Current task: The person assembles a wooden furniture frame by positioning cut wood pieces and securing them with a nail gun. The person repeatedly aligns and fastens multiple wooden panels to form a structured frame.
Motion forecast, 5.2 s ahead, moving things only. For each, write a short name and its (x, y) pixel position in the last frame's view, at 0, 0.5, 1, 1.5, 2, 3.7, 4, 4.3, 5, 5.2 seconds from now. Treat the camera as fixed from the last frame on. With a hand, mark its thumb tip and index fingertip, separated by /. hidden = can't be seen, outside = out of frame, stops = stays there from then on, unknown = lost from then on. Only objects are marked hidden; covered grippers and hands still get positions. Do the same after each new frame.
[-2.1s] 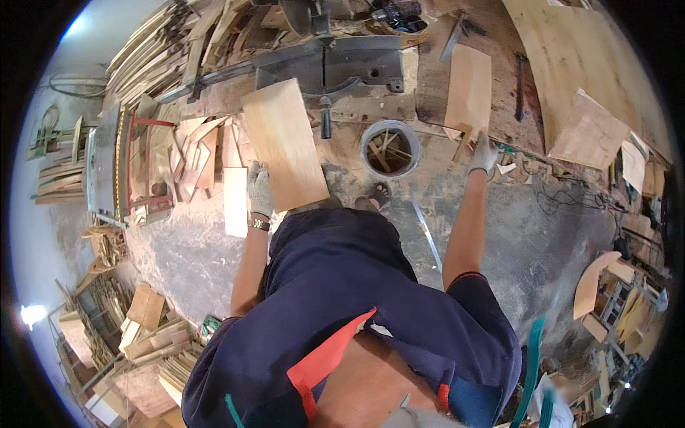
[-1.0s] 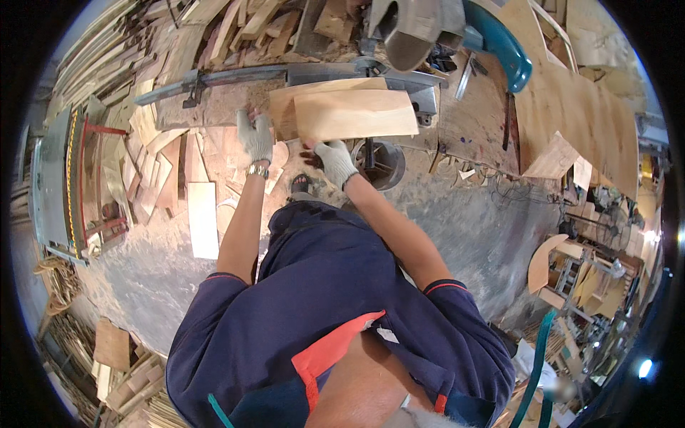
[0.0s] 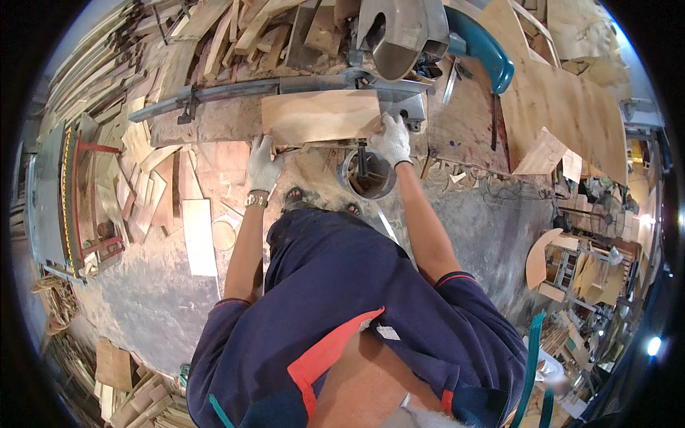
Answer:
pale rectangular plywood panel: (319, 120) (323, 111) (322, 112) (324, 115) (320, 120) (262, 232) (267, 285) (279, 293) (394, 210) (414, 192)
pale rectangular plywood panel: (322, 116) (326, 109) (326, 110) (326, 111) (319, 115) (269, 232) (273, 288) (289, 297) (433, 233) (457, 218)
teal and silver miter saw head: (430, 35) (430, 35) (430, 35) (429, 50) (409, 91) hidden hidden hidden (450, 40) (450, 40)
small plywood offcuts: hidden hidden hidden hidden hidden (380, 112) (366, 111) (381, 204) hidden hidden
left hand: (283, 152)/(273, 138) (278, 139)/(275, 130) (283, 113)/(277, 113) (283, 115)/(279, 115) (285, 118)/(279, 118) (253, 261)/(252, 260) (277, 317)/(279, 313) (297, 326)/(293, 322) (408, 247)/(395, 232) (442, 223)/(434, 210)
right hand: (373, 135)/(382, 119) (375, 135)/(383, 116) (399, 118)/(412, 111) (469, 40)/(468, 39) (420, 144)/(430, 136) (428, 80)/(416, 83) (363, 126)/(358, 131) (393, 205)/(394, 211) (463, 224)/(461, 214) (477, 217)/(477, 206)

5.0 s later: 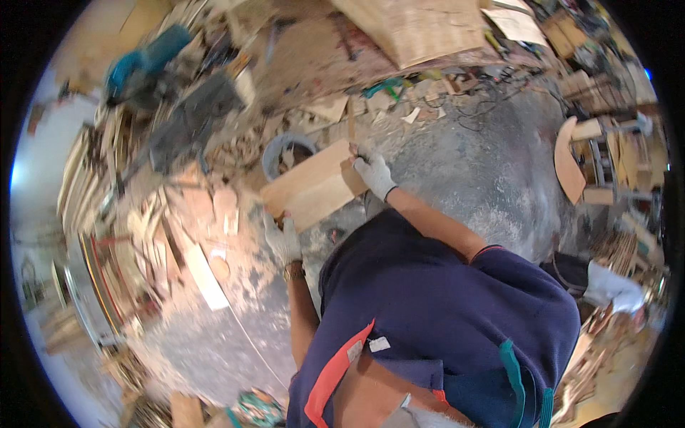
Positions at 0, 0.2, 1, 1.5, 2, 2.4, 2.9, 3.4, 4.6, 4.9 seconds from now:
pale rectangular plywood panel: (311, 183) (324, 155) (263, 49) (273, 63) stops
pale rectangular plywood panel: (315, 186) (338, 156) (344, 46) (369, 51) (420, 38) outside outside stops
left hand: (284, 213)/(266, 205) (305, 171)/(290, 163) (294, 30)/(292, 25) (319, 24)/(321, 36) (408, 10)/(395, 6) outside outside outside outside outside
right hand: (354, 159)/(352, 149) (378, 141)/(378, 129) (385, 67)/(383, 52) (412, 71)/(397, 79) (436, 74)/(430, 76) outside/(426, 2) outside outside outside outside

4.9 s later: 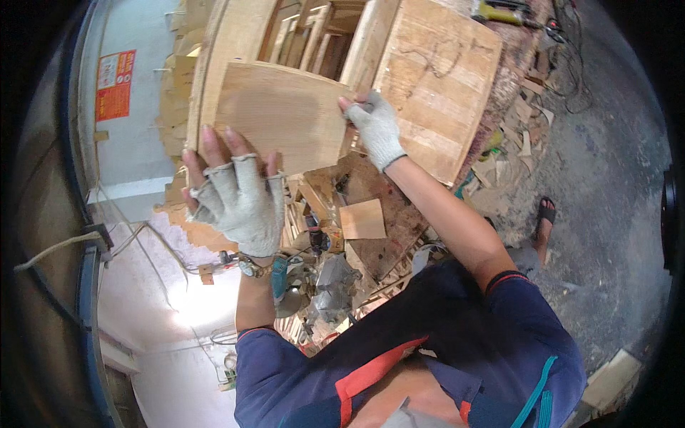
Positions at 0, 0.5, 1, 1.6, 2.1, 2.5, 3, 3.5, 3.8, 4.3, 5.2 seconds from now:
pale rectangular plywood panel: (283, 116) (273, 119) (268, 118) (264, 116) (260, 124) (264, 126) (279, 113) (290, 101) (291, 100) (278, 119) (300, 147)
left hand: (270, 156)/(230, 130) (262, 154)/(217, 130) (261, 153)/(215, 128) (257, 147)/(214, 124) (206, 168)/(190, 134) (204, 164)/(177, 138) (232, 170)/(224, 141) (231, 186)/(223, 150) (246, 186)/(225, 145) (230, 164)/(226, 115) (229, 196)/(226, 178)
right hand: (338, 103)/(354, 103) (340, 104)/(346, 107) (333, 113)/(345, 98) (317, 169)/(338, 91) (319, 162)/(341, 87) (326, 168)/(348, 89) (332, 162)/(355, 83) (338, 161)/(363, 80) (332, 167)/(364, 83) (327, 174)/(350, 94) (497, 26)/(487, 10)

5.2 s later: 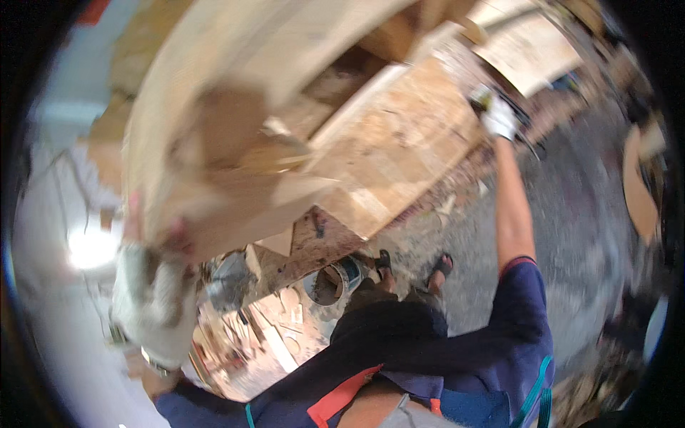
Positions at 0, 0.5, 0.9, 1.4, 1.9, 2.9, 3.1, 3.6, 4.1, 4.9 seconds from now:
pale rectangular plywood panel: (257, 212) (241, 201) (243, 208) (235, 234) (223, 210) (253, 186) (259, 184) (252, 203) (221, 222) (221, 222)
yellow Meite nail gun: (499, 107) (519, 150) (370, 226) (275, 271) (237, 296) (258, 295) (256, 295) (270, 291) (318, 315) (248, 319)
left hand: (179, 244)/(179, 230) (195, 226)/(203, 193) (199, 212)/(212, 168) (202, 207)/(194, 176) (229, 207)/(144, 187) (268, 193)/(163, 174) (274, 200)/(178, 162) (269, 208)/(175, 170) (212, 212)/(195, 211) (307, 198)/(223, 159)
right hand: (500, 112)/(502, 94) (511, 145)/(522, 136) (378, 206)/(389, 182) (294, 220)/(305, 202) (265, 254)/(273, 238) (273, 269)/(286, 251) (269, 275)/(283, 258) (278, 275)/(295, 260) (316, 305)/(336, 290) (265, 299)/(279, 277)

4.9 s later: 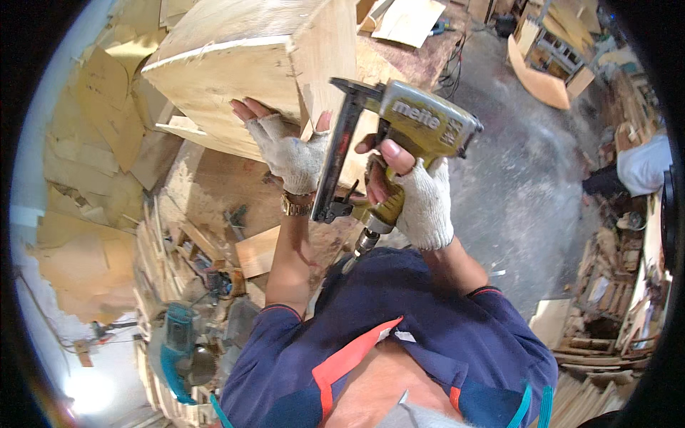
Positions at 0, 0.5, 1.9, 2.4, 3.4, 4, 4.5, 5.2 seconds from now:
yellow Meite nail gun: (396, 137) (367, 135) (403, 108) (384, 64) (365, 109) (363, 119) (338, 122) (355, 157)
left hand: (334, 115)/(244, 98) (294, 116)/(242, 99) (287, 125)/(249, 120) (262, 146)/(239, 145) (260, 144)/(204, 149) (262, 134)/(198, 141) (260, 132)/(193, 145) (293, 125)/(232, 114)
right hand: (383, 141)/(368, 147) (347, 145)/(327, 158) (388, 106)/(368, 116) (370, 70)/(360, 65) (352, 110)/(342, 113) (353, 116)/(340, 122) (334, 120)/(320, 132) (349, 156)/(333, 167)

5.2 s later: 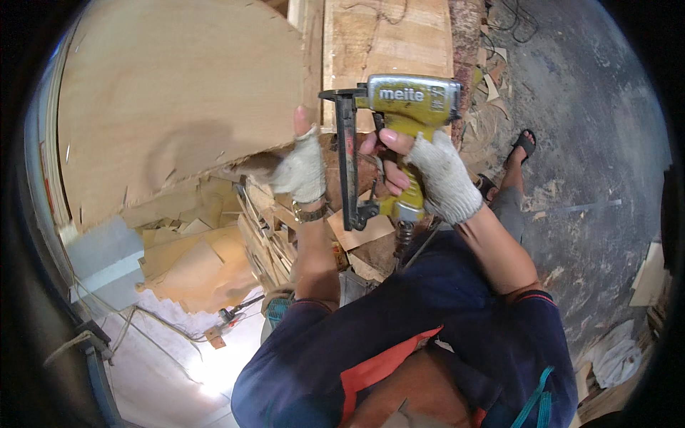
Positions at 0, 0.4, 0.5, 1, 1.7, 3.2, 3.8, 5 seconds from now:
yellow Meite nail gun: (394, 128) (364, 168) (363, 168) (374, 176) (376, 192) (357, 191) (364, 186) (477, 189)
left hand: (305, 106)/(230, 133) (344, 132)/(311, 117) (343, 127)/(312, 112) (338, 110)/(292, 98) (376, 205)/(362, 190) (290, 184)/(293, 185) (291, 167)/(294, 166) (402, 168)/(406, 173)
right hand: (381, 134)/(368, 152) (343, 183)/(337, 201) (341, 185)/(335, 199) (352, 189)/(351, 193) (371, 217)/(369, 194) (366, 213)/(356, 178) (372, 210)/(364, 172) (480, 196)/(465, 182)

